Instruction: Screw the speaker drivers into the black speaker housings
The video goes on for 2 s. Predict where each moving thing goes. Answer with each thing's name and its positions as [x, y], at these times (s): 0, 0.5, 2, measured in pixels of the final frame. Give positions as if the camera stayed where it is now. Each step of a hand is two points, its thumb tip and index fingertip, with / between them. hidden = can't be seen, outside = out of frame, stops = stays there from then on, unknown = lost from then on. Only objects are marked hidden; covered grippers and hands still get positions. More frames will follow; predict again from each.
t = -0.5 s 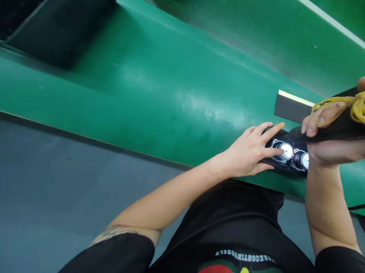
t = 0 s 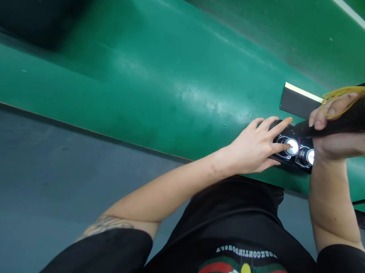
black electric screwdriver with yellow cord: [339, 120] [338, 120] outside
left hand: [277, 162]/[290, 147] [277, 162]/[290, 147] [295, 179]/[310, 161]

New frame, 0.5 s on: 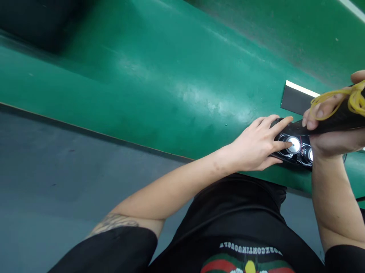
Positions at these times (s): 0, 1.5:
black electric screwdriver with yellow cord: [339, 116] outside
left hand: [279, 160]/[291, 145] [297, 176]/[312, 159]
right hand: [329, 96]/[303, 92] outside

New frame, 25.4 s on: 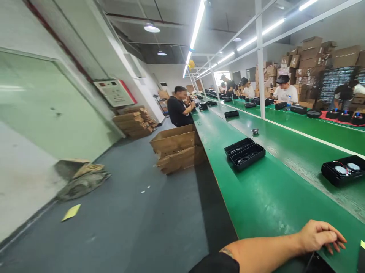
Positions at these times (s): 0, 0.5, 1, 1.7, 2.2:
empty black speaker housing: [319, 266] [319, 266] outside outside outside
left hand: [340, 237]/[344, 245] [335, 227]/[343, 234] [307, 205]/[301, 189] [302, 226]/[300, 204] [279, 259]/[281, 230]

